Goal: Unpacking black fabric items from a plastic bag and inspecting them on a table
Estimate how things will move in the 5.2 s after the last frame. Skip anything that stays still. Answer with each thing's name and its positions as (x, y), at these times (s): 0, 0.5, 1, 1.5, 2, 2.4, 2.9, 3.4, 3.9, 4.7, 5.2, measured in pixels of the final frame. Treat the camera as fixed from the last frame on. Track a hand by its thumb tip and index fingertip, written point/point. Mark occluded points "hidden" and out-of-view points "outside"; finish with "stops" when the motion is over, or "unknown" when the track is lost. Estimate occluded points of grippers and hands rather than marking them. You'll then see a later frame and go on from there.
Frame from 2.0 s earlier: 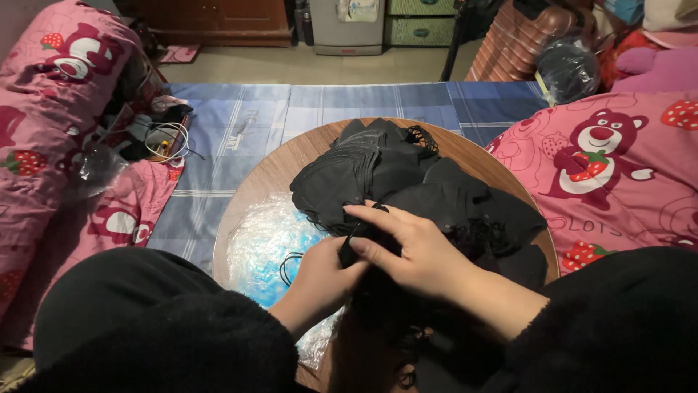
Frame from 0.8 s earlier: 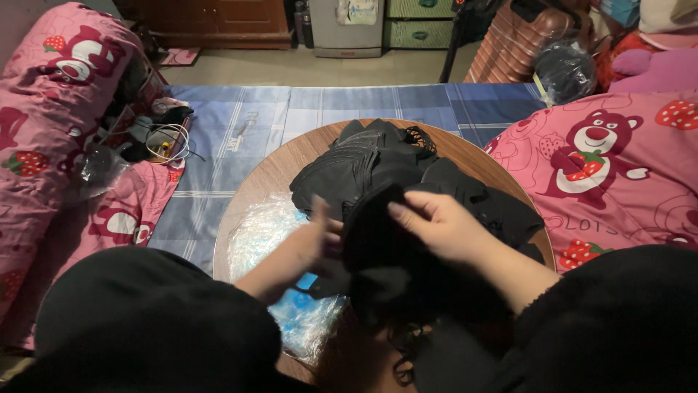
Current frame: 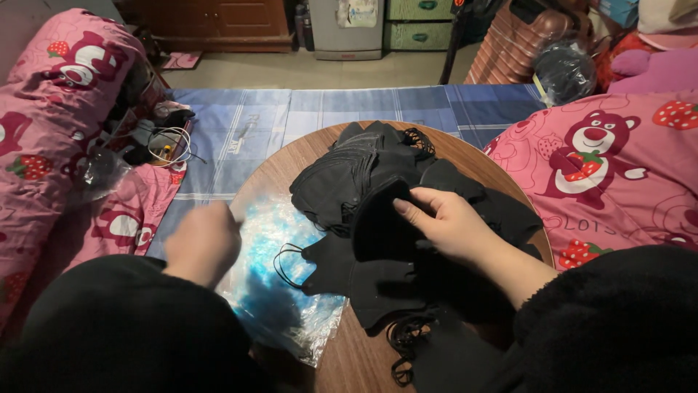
stack of black face masks: (393, 227) (372, 273) (390, 249) (392, 253) (398, 257) (399, 244) (372, 248) (375, 249) (393, 253) (386, 227) (392, 232)
clear plastic bag: (267, 260) (320, 240) (350, 227) (350, 246) (347, 247) (336, 204) (359, 197) (365, 215) (359, 210) (375, 205) (396, 221)
left hand: (234, 224)/(227, 225) (324, 229)/(322, 225) (324, 240)/(309, 157) (307, 205)/(308, 200) (328, 221)/(333, 224) (298, 187)/(324, 197) (337, 216)/(347, 194) (347, 222)/(357, 195) (364, 236)/(373, 195) (400, 260)/(417, 221) (379, 243)/(386, 214)
right hand: (399, 206)/(394, 207) (372, 250)/(375, 242) (401, 206)/(396, 226) (390, 217)/(387, 228) (395, 223)/(393, 234) (402, 212)/(397, 205) (379, 237)/(367, 233) (379, 246)/(376, 240) (394, 199)/(389, 208) (398, 226)/(379, 214) (401, 215)/(396, 216)

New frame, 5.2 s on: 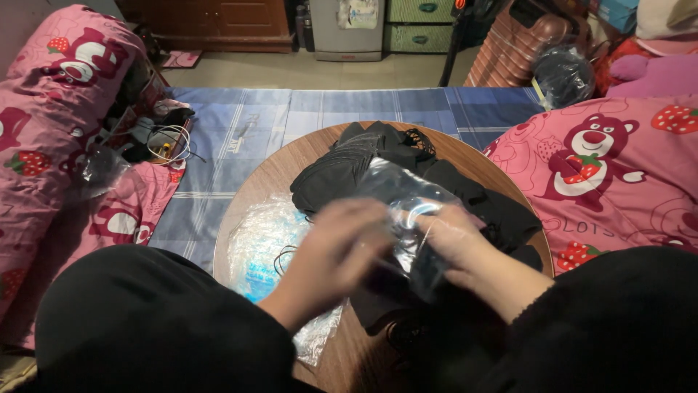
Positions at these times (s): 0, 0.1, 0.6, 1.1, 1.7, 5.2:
stack of black face masks: (393, 235) (384, 231) (375, 257) (370, 218) (390, 244) hidden
clear plastic bag: (398, 224) (393, 229) (391, 251) (370, 207) (384, 233) hidden
left hand: (381, 245)/(388, 217) (332, 202)/(333, 193) (355, 222)/(348, 245) (332, 194)/(339, 202) (372, 237)/(370, 242) (322, 233)/(334, 236)
right hand: (402, 217)/(397, 218) (403, 224)/(404, 206) (380, 245)/(378, 237) (403, 195)/(392, 192) (399, 197)/(399, 214) (651, 188)/(647, 169)

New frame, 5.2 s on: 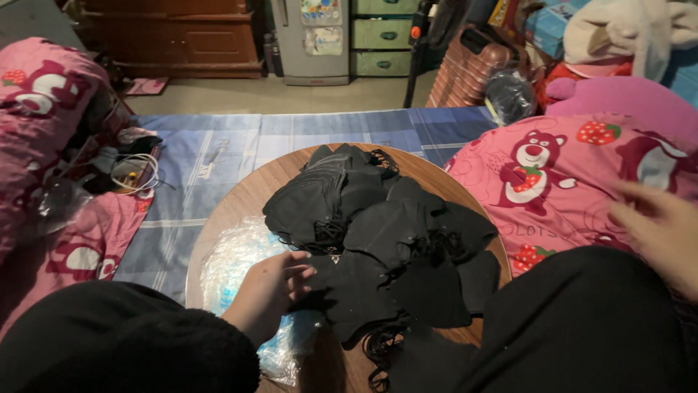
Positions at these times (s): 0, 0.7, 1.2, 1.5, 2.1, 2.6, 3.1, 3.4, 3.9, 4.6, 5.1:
black face mask: (387, 231) (387, 231) (380, 240) (378, 245) (335, 235) (273, 232) (247, 230) (239, 233) (297, 240) (307, 244) (310, 245)
bundle of black face masks: (309, 207) (309, 207) (309, 207) (309, 207) (309, 207) (309, 207) (285, 183) (330, 163) (383, 229) (372, 244) (372, 244)
left hand: (291, 255)/(304, 257) (301, 257)/(312, 263) (301, 256)/(312, 266) (296, 253)/(310, 265) (299, 217)/(318, 241) (273, 230)/(289, 242) (254, 225)/(266, 237) (247, 222)/(261, 234) (302, 246)/(318, 259) (300, 234)/(315, 247) (295, 234)/(310, 252)
right hand: (579, 197)/(575, 181) (376, 264)/(388, 208) (380, 241)/(376, 233) (387, 251)/(374, 245) (358, 223)/(352, 215) (332, 211)/(365, 181) (320, 203)/(329, 189) (376, 170)/(379, 159) (384, 266)/(398, 215) (399, 222)/(401, 222) (397, 268)/(393, 245)

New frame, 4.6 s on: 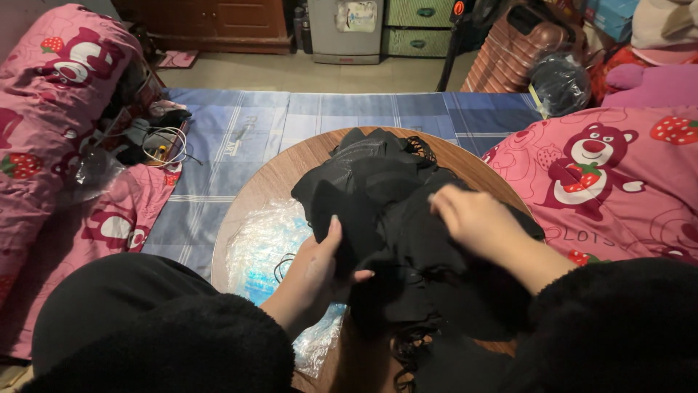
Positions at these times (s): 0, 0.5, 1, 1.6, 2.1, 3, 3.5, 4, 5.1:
black face mask: (344, 227) (346, 228) (363, 245) (376, 244) (378, 246) (379, 245) (321, 222) (347, 232) (376, 242)
black face mask: (431, 218) (429, 221) (398, 227) (384, 241) (385, 242) (384, 243) (324, 222) (350, 232) hidden
black face mask: hidden hidden hidden hidden hidden hidden (424, 224) (424, 221) (383, 239)
left hand: (338, 216)/(350, 230) (332, 215)/(344, 235) (343, 212)/(384, 248) (380, 237)/(393, 260) (382, 242)/(391, 269) (374, 235)/(391, 265) (310, 212)/(326, 233) (342, 220)/(352, 242) (373, 233)/(386, 264)
right hand: (438, 209)/(438, 210) (433, 257)/(428, 233) (414, 202)/(411, 186) (388, 219)/(386, 203) (391, 219)/(385, 205) (392, 230)/(397, 226) (413, 262)/(423, 210) (434, 211)/(429, 200) (392, 223)/(390, 208)

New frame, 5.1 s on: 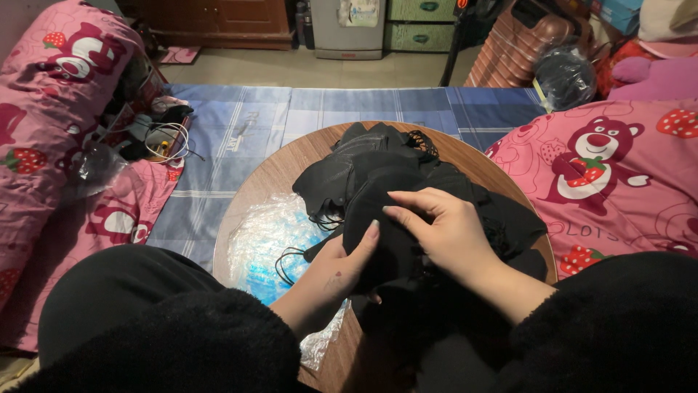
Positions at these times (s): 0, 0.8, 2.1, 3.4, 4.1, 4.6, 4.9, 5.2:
black face mask: (376, 235) (379, 249) (336, 217) (369, 240) (380, 248) (378, 250) (376, 259) (379, 260)
black face mask: (384, 231) (382, 249) (338, 217) hidden hidden hidden hidden hidden
black face mask: hidden hidden (427, 218) (393, 231) (386, 245) (382, 250) (379, 259) (381, 260)
left hand: (374, 226)/(387, 257) (380, 244)/(380, 270) (335, 199)/(344, 230) (356, 212)/(393, 257) (379, 236)/(388, 270) (379, 246)/(386, 275) (380, 254)/(384, 278) (375, 243)/(377, 277)
right hand: (393, 215)/(391, 200) (382, 224)/(378, 182) (412, 251)/(427, 204) (399, 210)/(401, 208) (391, 223)/(396, 224) (385, 230)/(382, 197) (378, 247)/(368, 218) (379, 249)/(373, 198)

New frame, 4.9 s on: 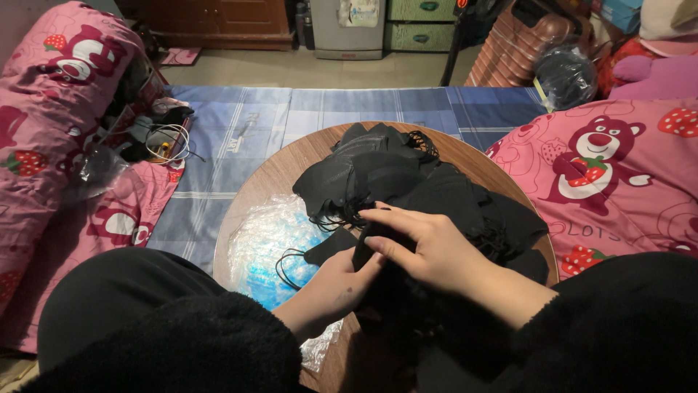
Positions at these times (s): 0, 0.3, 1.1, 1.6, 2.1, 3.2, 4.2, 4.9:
black face mask: (376, 260) (379, 260) (342, 226) (348, 230) (357, 239) (372, 243) (377, 261) (338, 222)
black face mask: (380, 260) (381, 260) (344, 226) (350, 230) hidden hidden hidden hidden
black face mask: hidden hidden (425, 219) (433, 179) (390, 231) (381, 241) (380, 261) (342, 222)
left hand: (380, 255)/(385, 278) (375, 244)/(377, 277) (343, 208)/(357, 238) (343, 211)/(358, 239) (353, 214)/(376, 243) (376, 226)/(390, 260) (374, 260)/(373, 276) (334, 194)/(342, 236)
right hand: (377, 248)/(367, 219) (379, 249)/(372, 198) (418, 243)/(426, 203) (453, 164)/(446, 171) (408, 207)/(407, 194) (390, 224)/(383, 202) (369, 249)/(358, 216) (407, 220)/(403, 203)

